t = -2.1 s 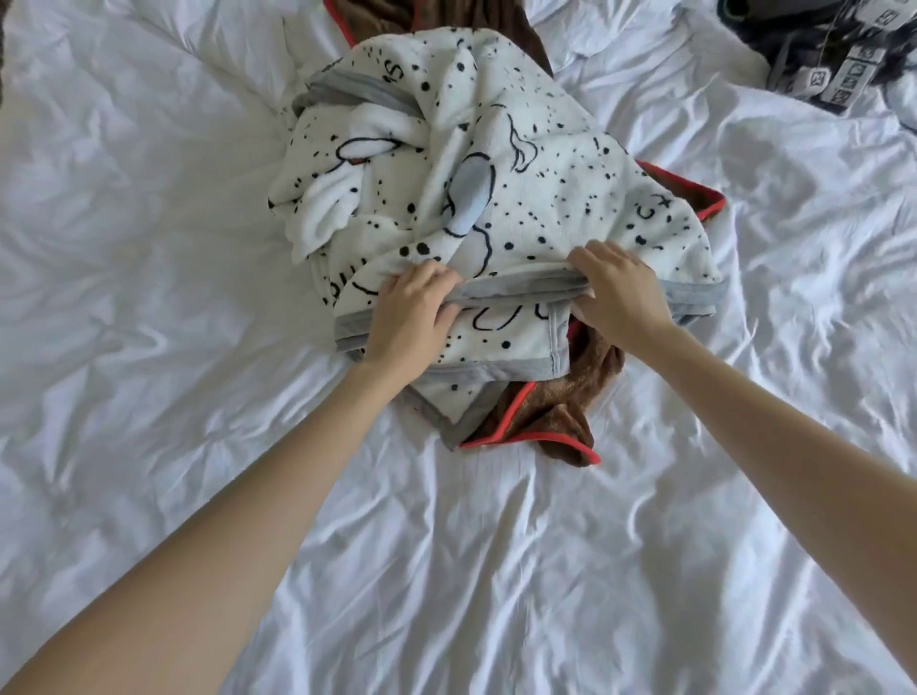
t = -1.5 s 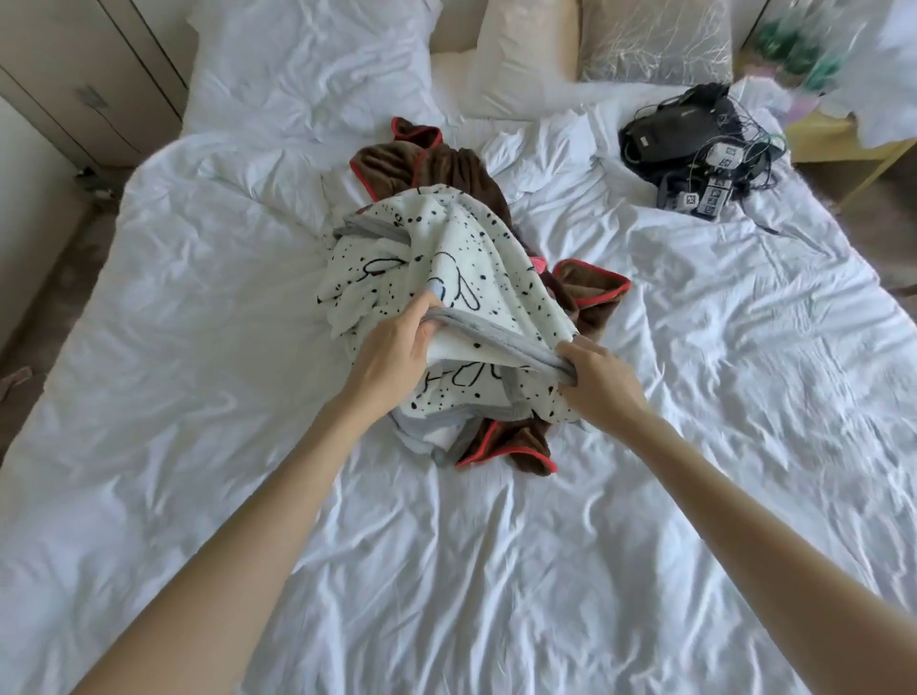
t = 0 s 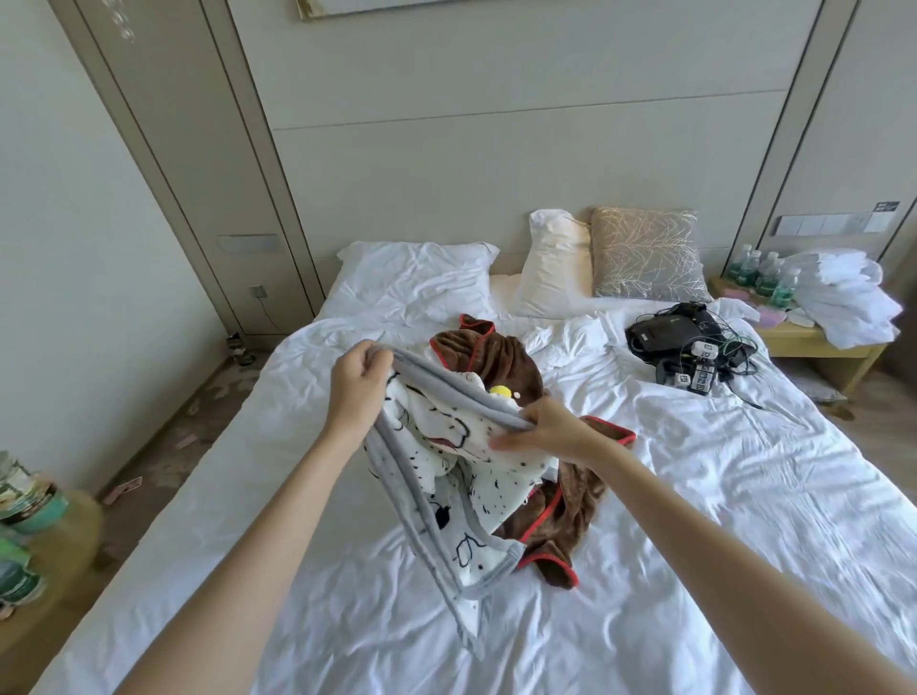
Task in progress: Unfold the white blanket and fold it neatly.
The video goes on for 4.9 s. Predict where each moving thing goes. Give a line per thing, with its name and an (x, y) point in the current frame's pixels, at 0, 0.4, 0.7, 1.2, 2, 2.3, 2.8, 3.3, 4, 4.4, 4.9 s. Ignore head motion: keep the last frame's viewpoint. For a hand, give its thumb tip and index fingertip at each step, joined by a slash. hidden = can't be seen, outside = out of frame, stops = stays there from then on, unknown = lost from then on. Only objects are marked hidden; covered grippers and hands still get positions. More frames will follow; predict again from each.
white dotted blanket with gray trim: (451, 473) (429, 472) (477, 489) (465, 514) (423, 439) (400, 362) (443, 407) (481, 662) (464, 682) (468, 653) (468, 661)
left hand: (383, 355)/(377, 373) (334, 364)/(320, 380) (450, 413)/(445, 376) (416, 350)/(384, 375) (329, 301)/(297, 324) (244, 32)/(228, 72) (283, 108)/(267, 141) (420, 480)/(409, 491) (439, 518)/(443, 503) (397, 544)/(386, 550) (456, 484)/(463, 473)
right hand: (488, 446)/(529, 444) (523, 450)/(541, 462) (490, 382)/(502, 378) (486, 457)/(508, 443) (547, 367)/(532, 362) (565, 6)/outside (613, 80)/(599, 90) (575, 523)/(576, 524) (495, 487)/(487, 486) (553, 439)/(543, 430) (488, 494)/(490, 442)

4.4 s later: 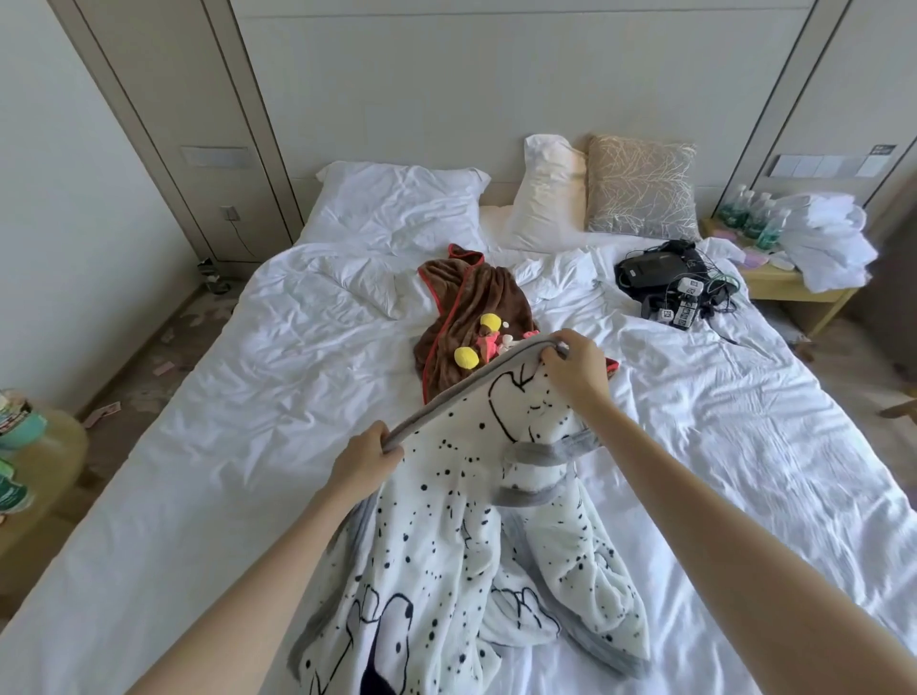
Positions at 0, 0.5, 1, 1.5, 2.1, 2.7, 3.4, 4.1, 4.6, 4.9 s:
white dotted blanket with gray trim: (466, 537) (467, 542) (473, 526) (478, 519) (490, 501) (495, 509) (492, 502) (494, 523) stops
left hand: (396, 448)/(386, 452) (458, 388)/(464, 379) (420, 418)/(436, 398) (406, 431)/(422, 416) (390, 377)/(376, 396) (470, 396)/(447, 395) (465, 358)/(450, 363) (473, 361)/(473, 369) (456, 360)/(471, 381) (441, 379)/(444, 389)
right hand: (552, 350)/(543, 342) (488, 399)/(491, 352) (534, 354)/(520, 354) (571, 352)/(553, 341) (590, 370)/(580, 360) (500, 376)/(496, 377) (485, 398)/(480, 357) (464, 395)/(490, 392) (492, 374)/(528, 380) (481, 382)/(513, 400)

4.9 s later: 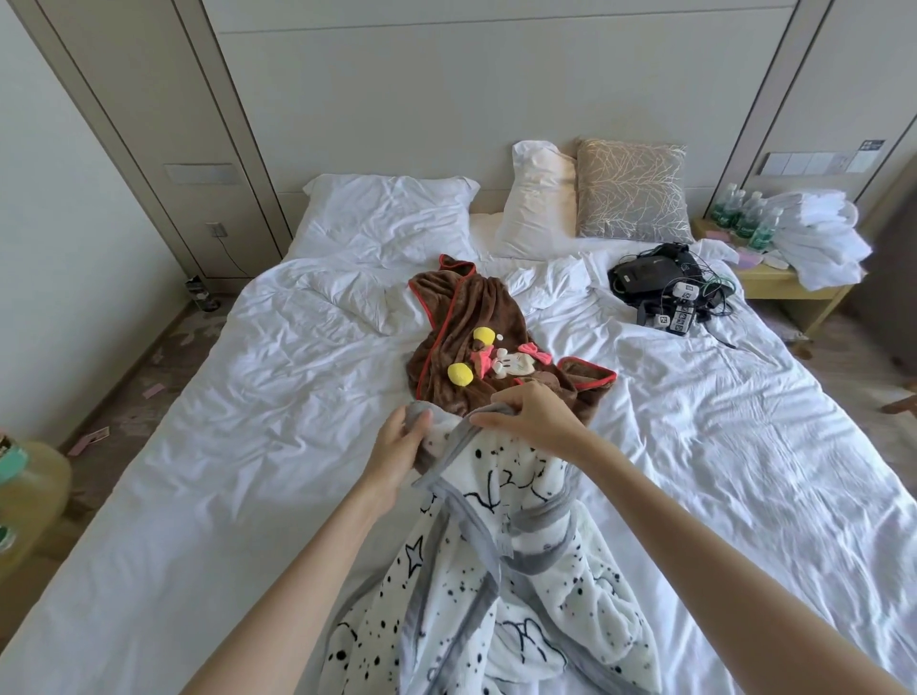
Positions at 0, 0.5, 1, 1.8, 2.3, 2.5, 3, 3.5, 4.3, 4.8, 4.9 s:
white dotted blanket with gray trim: (487, 573) (481, 563) (500, 559) (489, 562) (485, 563) (482, 563) (482, 561) (479, 566) (495, 573) (494, 555) (494, 555)
left hand: (430, 411)/(433, 421) (434, 410)/(450, 405) (463, 417)/(462, 403) (471, 410)/(471, 401) (443, 397)/(456, 408) (443, 396)/(456, 404) (390, 390)/(399, 386) (457, 417)/(469, 415) (508, 441)/(508, 434) (470, 401)/(470, 399) (469, 401)/(467, 399)
right hand: (471, 416)/(506, 434) (501, 378)/(493, 399) (504, 404)/(518, 394) (465, 410)/(470, 384) (465, 406)/(474, 406) (458, 406)/(458, 382) (471, 422)/(475, 419) (473, 403)/(474, 403) (513, 428)/(510, 404) (549, 404)/(564, 412) (550, 403)/(565, 406)

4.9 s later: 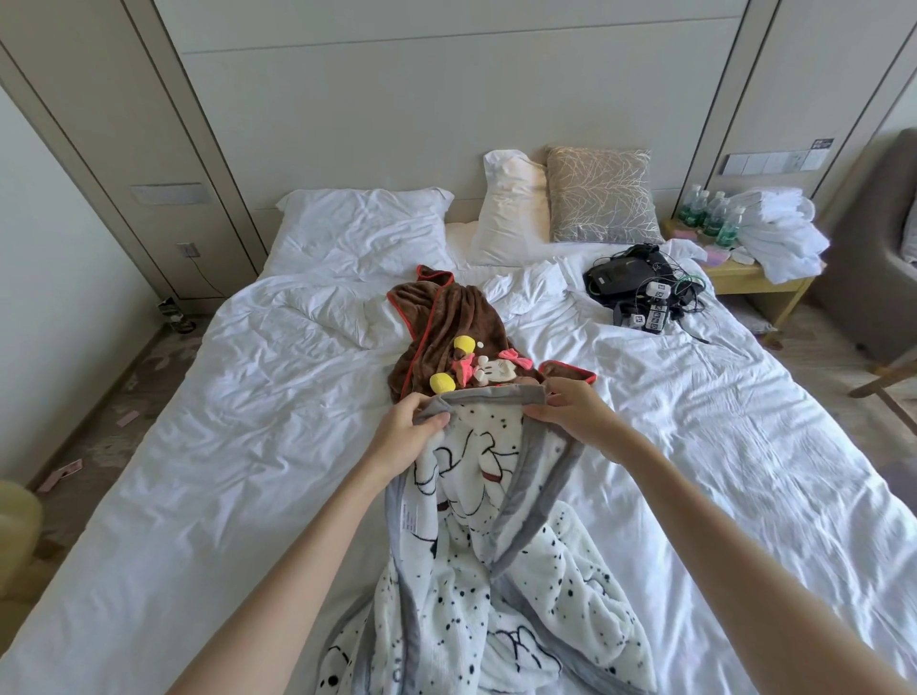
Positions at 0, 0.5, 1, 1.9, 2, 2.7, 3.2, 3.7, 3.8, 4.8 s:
white dotted blanket with gray trim: (480, 566) (487, 571) (490, 579) (485, 572) (483, 574) (476, 550) (413, 422) (407, 392) (414, 415) (406, 488)
left hand: (448, 412)/(446, 410) (482, 407)/(485, 402) (496, 410)/(500, 408) (483, 392)/(481, 381) (471, 391)/(474, 382) (444, 367)/(451, 355) (259, 177)/(267, 154) (153, 136)/(158, 139) (190, 173)/(196, 175) (261, 220)/(268, 218)
right hand: (527, 409)/(542, 412) (501, 416)/(510, 409) (513, 397)/(515, 391) (498, 384)/(504, 365) (499, 389)/(500, 371) (467, 430)/(448, 388) (459, 347)/(491, 335) (452, 318)/(488, 311) (463, 351)/(486, 354) (434, 413)/(439, 391)

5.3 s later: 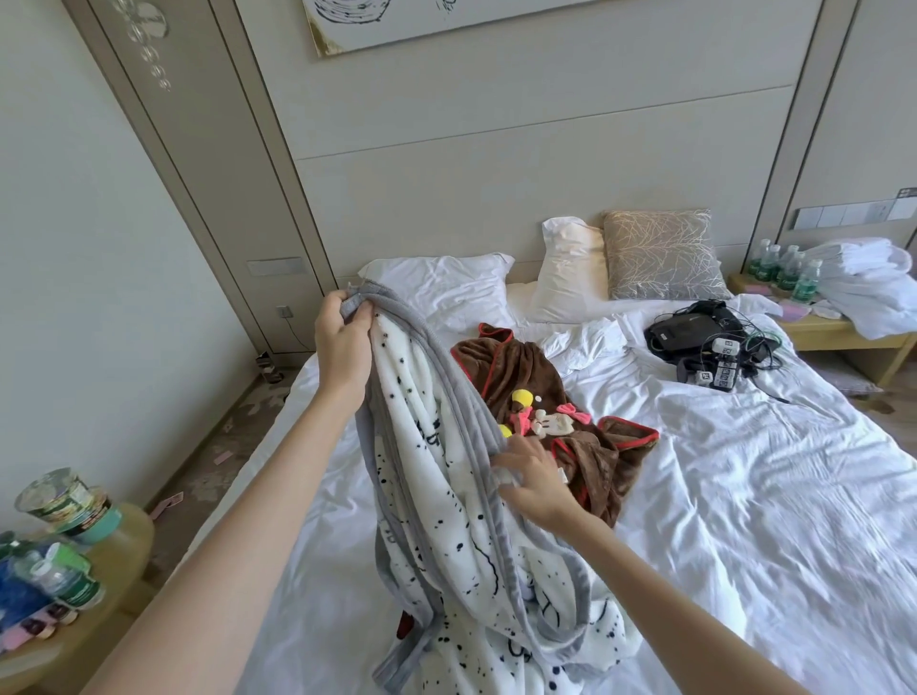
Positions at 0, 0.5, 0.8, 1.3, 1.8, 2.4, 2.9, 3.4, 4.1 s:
white dotted blanket with gray trim: (466, 530) (461, 526) (476, 545) (496, 562) (471, 551) (465, 546) (472, 556) (471, 558) (455, 576)
left hand: (363, 302)/(370, 302) (297, 354)/(302, 356) (326, 380)/(328, 392) (485, 446)/(466, 444) (418, 390)/(391, 403) (372, 407)/(343, 416) (377, 440)/(361, 443) (375, 436)/(365, 436) (323, 377)/(322, 392)
right hand: (497, 483)/(492, 488) (540, 471)/(537, 471) (551, 427)/(543, 436) (488, 433)/(484, 431) (524, 499)/(541, 487) (606, 491)/(598, 495) (627, 459)/(598, 432) (626, 460)/(599, 440) (655, 393)/(646, 387)

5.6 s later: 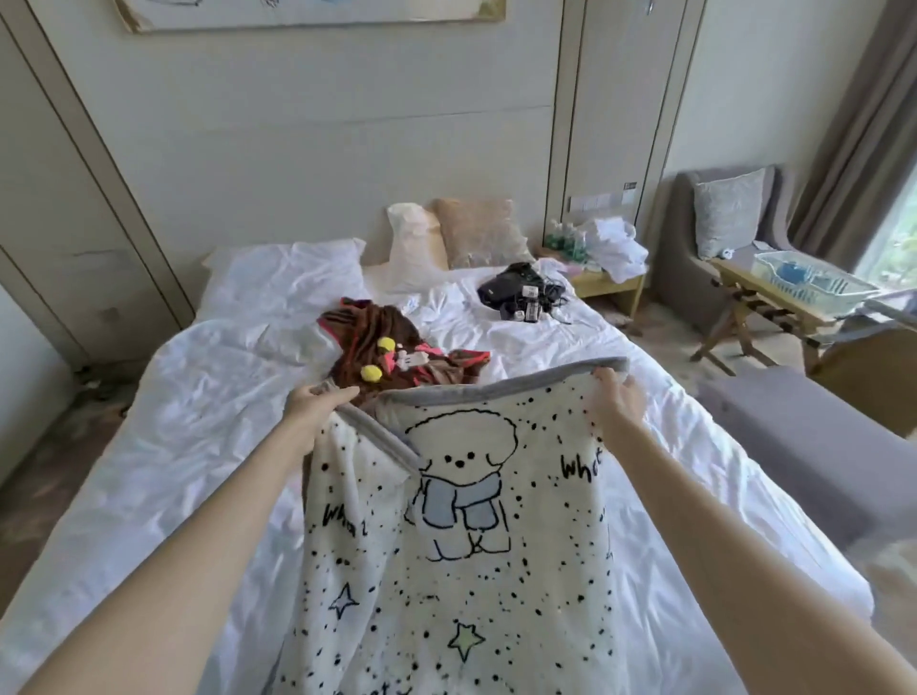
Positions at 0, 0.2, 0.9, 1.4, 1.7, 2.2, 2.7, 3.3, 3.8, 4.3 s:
white dotted blanket with gray trim: (458, 537) (460, 559) (471, 630) (460, 681) (443, 690) outside outside hidden outside outside
left hand: (357, 388)/(335, 392) (351, 394)/(328, 412) (448, 470)/(444, 472) (479, 486)/(453, 484) (418, 482)/(422, 463) (323, 500)/(332, 487) (149, 690)/(157, 668) unknown
right hand: (600, 373)/(598, 381) (579, 391)/(575, 405) (500, 468)/(487, 457) (478, 483)/(457, 482) (451, 485)/(444, 466) (405, 567)/(436, 547) (507, 667)/(511, 611) outside outside unknown

